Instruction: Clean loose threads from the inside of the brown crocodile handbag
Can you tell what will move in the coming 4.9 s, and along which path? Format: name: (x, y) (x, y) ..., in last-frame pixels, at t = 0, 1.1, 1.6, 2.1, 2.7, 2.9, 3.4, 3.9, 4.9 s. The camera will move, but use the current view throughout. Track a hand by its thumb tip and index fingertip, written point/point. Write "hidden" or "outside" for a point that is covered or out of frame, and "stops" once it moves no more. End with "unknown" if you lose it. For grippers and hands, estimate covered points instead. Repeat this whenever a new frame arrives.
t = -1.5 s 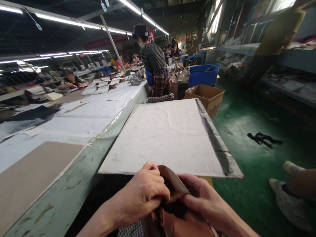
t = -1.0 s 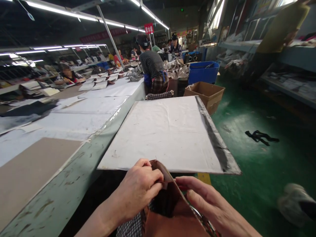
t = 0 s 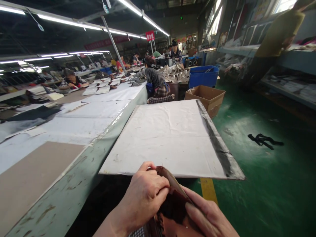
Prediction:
brown crocodile handbag: (175, 211) (167, 204) (160, 204) (157, 208) (155, 211) (156, 208) (157, 208) (158, 208) (157, 205)
left hand: (166, 185)/(167, 196) (154, 177)/(156, 183) (146, 180)/(145, 184) (147, 183)/(149, 185) (140, 193)/(143, 184) (142, 185)/(143, 185) (143, 182)/(142, 184) (145, 179)/(143, 185) (145, 178)/(155, 176)

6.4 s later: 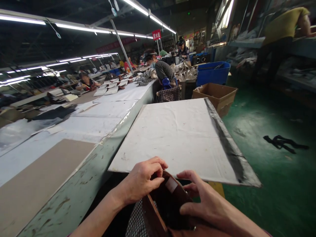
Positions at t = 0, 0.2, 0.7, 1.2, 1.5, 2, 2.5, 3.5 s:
brown crocodile handbag: (170, 211) (174, 213) (174, 209) (176, 197) (177, 195) (181, 195) (178, 197) (187, 210)
left hand: (161, 179)/(159, 182) (162, 181)/(161, 183) (163, 175)/(163, 179) (166, 167)/(166, 170) (169, 165)/(168, 168) (170, 167)/(170, 169) (170, 169)/(169, 171) (147, 167)/(145, 165)
right hand: (184, 212)/(180, 180) (187, 204)/(181, 191) (189, 191)/(180, 185) (191, 179)/(180, 175) (197, 182)/(185, 173) (184, 179)/(185, 172) (181, 174)/(183, 175) (199, 172)/(201, 174)

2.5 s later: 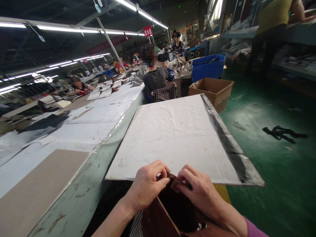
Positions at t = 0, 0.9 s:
brown crocodile handbag: (175, 213) (188, 224)
left hand: (165, 180)/(164, 184) (140, 179)/(139, 176)
right hand: (179, 184)/(181, 185) (198, 180)/(201, 181)

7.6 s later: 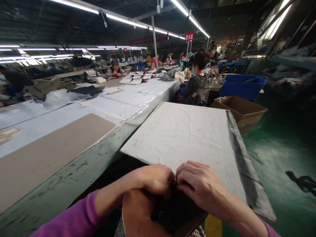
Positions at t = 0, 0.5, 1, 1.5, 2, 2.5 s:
brown crocodile handbag: (163, 212) (158, 216) (153, 230) (151, 235) (151, 227) (154, 225)
left hand: (167, 204)/(168, 197) (154, 207)/(163, 187) (150, 216)/(154, 201) (150, 217)/(152, 202) (156, 208)/(159, 200) (160, 208)/(161, 203)
right hand: (181, 185)/(182, 186) (178, 185)/(179, 190) (171, 197)/(170, 200) (167, 206)/(171, 211) (171, 197)/(176, 199) (179, 194)/(182, 196)

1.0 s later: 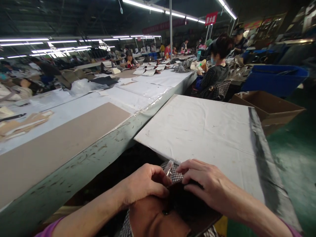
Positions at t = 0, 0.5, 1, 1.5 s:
left hand: (168, 199)/(170, 187) (167, 200)/(168, 187) (174, 193)/(176, 187) (178, 194)/(178, 190)
right hand: (188, 186)/(187, 188) (184, 194)/(189, 199) (188, 186)/(193, 189) (195, 185)/(199, 187)

